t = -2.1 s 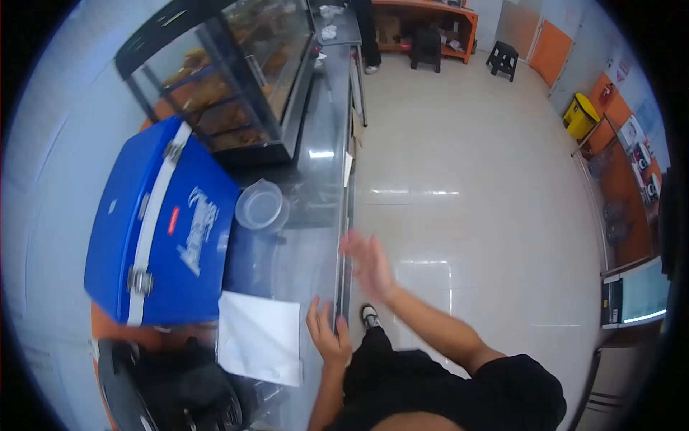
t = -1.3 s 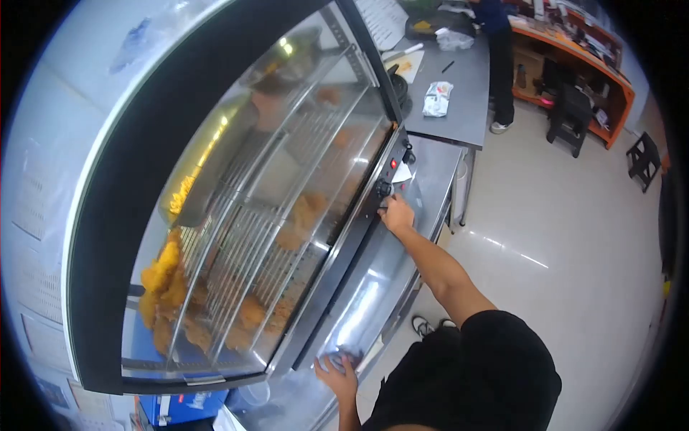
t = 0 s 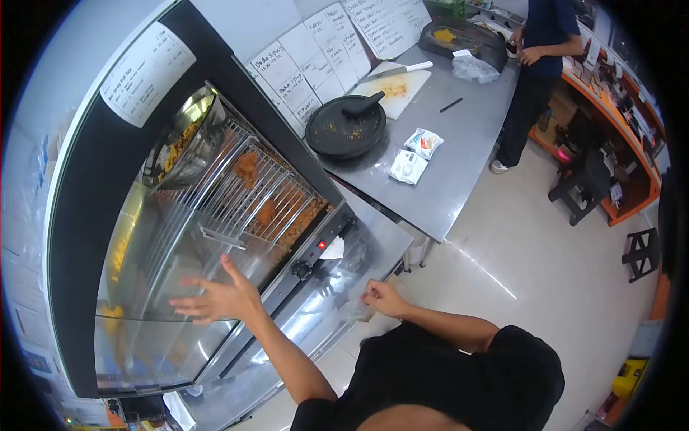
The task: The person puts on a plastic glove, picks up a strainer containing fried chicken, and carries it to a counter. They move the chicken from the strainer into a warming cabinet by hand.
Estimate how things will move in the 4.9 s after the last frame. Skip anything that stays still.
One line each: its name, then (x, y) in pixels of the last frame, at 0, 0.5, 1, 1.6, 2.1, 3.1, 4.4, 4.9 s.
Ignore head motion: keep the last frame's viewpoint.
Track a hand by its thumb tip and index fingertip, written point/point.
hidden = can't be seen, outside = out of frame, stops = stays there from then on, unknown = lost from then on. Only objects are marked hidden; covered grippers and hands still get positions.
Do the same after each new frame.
sliding glass cabinet door: (188, 269) (182, 283) (175, 298) (175, 298) hidden hidden hidden hidden
clear plastic glove: (355, 304) (374, 297) (342, 283) outside outside outside hidden hidden
left hand: (220, 257)/(177, 282) (185, 279)/(163, 303) (328, 303)/(331, 293) outside outside outside unknown
right hand: (364, 294)/(373, 294) (385, 282)/(389, 281) (357, 257)/(356, 247) outside outside outside unknown

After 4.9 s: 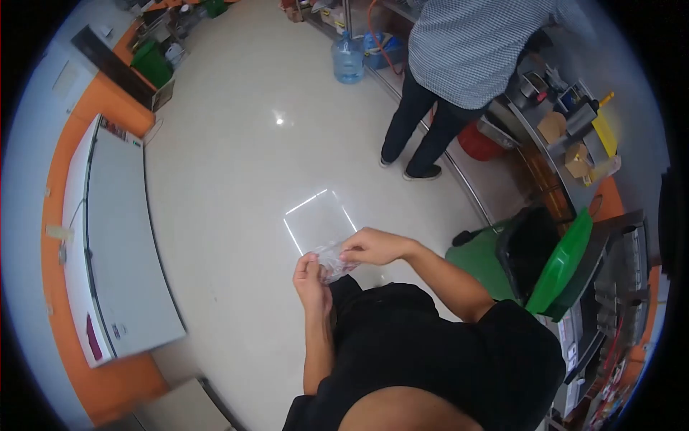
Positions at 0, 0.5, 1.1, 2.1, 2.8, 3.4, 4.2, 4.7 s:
clear plastic glove: (332, 262) (311, 94) (335, 34) outside outside (326, 4) outside hidden
left hand: (316, 253)/(316, 253) (285, 86)/(287, 87) (322, 32)/(331, 27) outside outside outside (303, 2)/(303, 1) outside
right hand: (348, 253)/(351, 257) (352, 73)/(355, 78) (354, 26)/(355, 27) outside outside (319, 9)/(325, 9) outside outside

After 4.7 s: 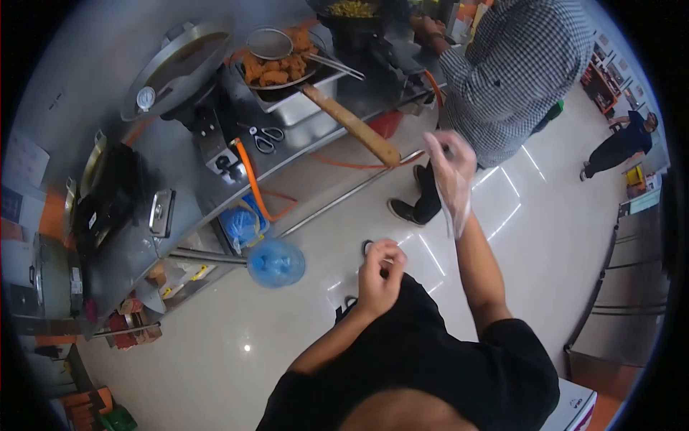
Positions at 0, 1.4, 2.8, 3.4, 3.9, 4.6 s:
small metal mesh skimmer: (284, 48) (341, 38) (333, 55) hidden hidden hidden
fried chicken piece: hidden (297, 29) (289, 45) stops
left hand: (404, 258)/(398, 247) (338, 103)/(339, 109) (247, 100)/(247, 104) (232, 93)/(233, 91) stops
right hand: (425, 140)/(426, 139) (388, 74)/(388, 76) (346, 65)/(349, 70) (319, 52)/(322, 52) (322, 51)/(324, 53) (321, 53)/(320, 57)

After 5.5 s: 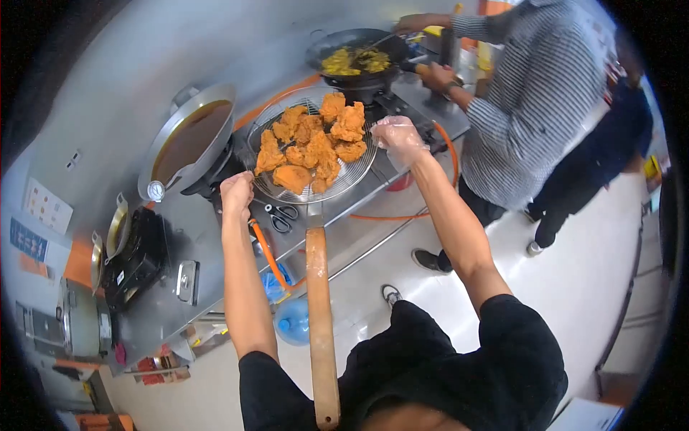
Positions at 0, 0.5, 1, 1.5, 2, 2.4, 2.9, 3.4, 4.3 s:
large wire strainer with wooden handle: (312, 154) (424, 262) (561, 315) (623, 305) (647, 276) (644, 229) (623, 131) (595, 78) (558, 32)
fried chicken piece: (333, 106) (461, 209) (578, 296) (630, 304) (651, 275) (649, 230) (626, 132) (598, 80) (560, 34)
left hand: (252, 171)/(254, 171) (348, 241)/(349, 246) (536, 289)/(535, 293) (618, 273)/(617, 275) (640, 250)/(638, 253) (635, 208)/(634, 211) (609, 116)/(610, 118) (582, 68)/(582, 69) (548, 27)/(549, 28)
right hand: (376, 130)/(382, 133) (486, 259)/(487, 261) (576, 332)/(575, 332) (623, 329)/(622, 330) (649, 297)/(649, 297) (648, 253)/(648, 253) (633, 146)/(634, 147) (605, 89)/(605, 90) (566, 39)/(567, 39)

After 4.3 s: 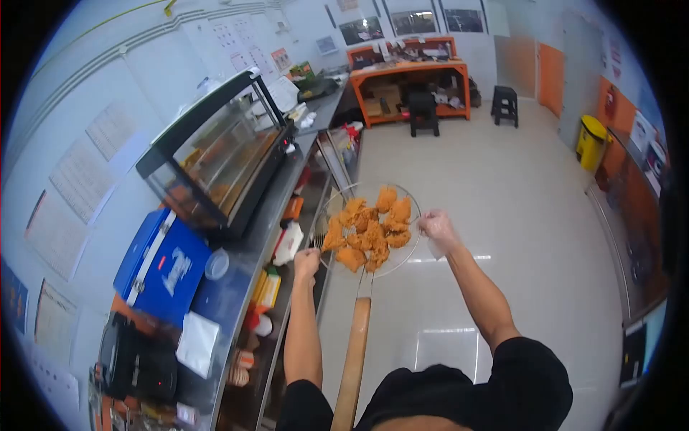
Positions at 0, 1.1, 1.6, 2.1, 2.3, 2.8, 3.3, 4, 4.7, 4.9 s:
large wire strainer with wooden handle: (367, 234) (305, 112) (285, 126) (283, 129) (283, 129) (282, 120) stops
white-handled kitchen knife: hidden (293, 118) (293, 118) (293, 118) (293, 118) (292, 120) (282, 92) (284, 101) (292, 105) (293, 104)
fried chicken piece: (386, 198) (308, 105) (280, 124) stops
left hand: (318, 248)/(322, 252) (291, 123)/(294, 123) (275, 135)/(277, 135) (278, 136)/(278, 139) (292, 128)/(293, 132) (314, 110)/(318, 116) stops
right hand: (419, 223)/(421, 226) (320, 101)/(320, 102) (292, 117)/(292, 117) (288, 121)/(289, 123) (288, 119)/(289, 121) (299, 113)/(298, 113) (283, 85)/(283, 85) (282, 95)/(282, 96) (303, 102)/(300, 101) (295, 106)/(293, 105)

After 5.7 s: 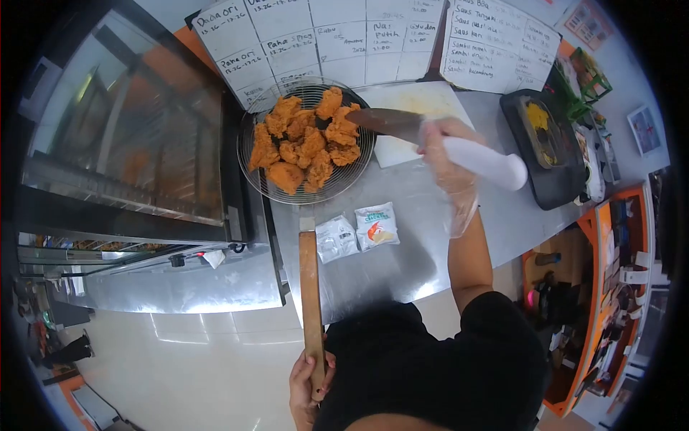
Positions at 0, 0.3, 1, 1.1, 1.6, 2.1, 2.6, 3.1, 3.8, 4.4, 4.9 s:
large wire strainer with wooden handle: (306, 149) (309, 149) (312, 148) (312, 147) (312, 146) (312, 148) (309, 149) (308, 149) (312, 150) (309, 152) (285, 175)
white-handled kitchen knife: (428, 134) (370, 198) (434, 114) (431, 115) (353, 174) (453, 118) (471, 165) (390, 161) (430, 140) (415, 163) (415, 163)
fried chicken piece: (329, 102) (329, 102) (329, 102) (329, 102) (329, 102) (329, 102) (329, 102) (329, 102) (329, 102) (329, 102) (316, 100)
right hand: (423, 128)/(426, 131) (371, 204)/(378, 202) (437, 98)/(434, 106) (427, 100)/(424, 110) (352, 168)/(361, 172) (448, 121)/(453, 121) (477, 158)/(477, 164) (379, 148)/(389, 161) (433, 148)/(438, 137) (382, 121)/(365, 104) (322, 105)/(326, 90)

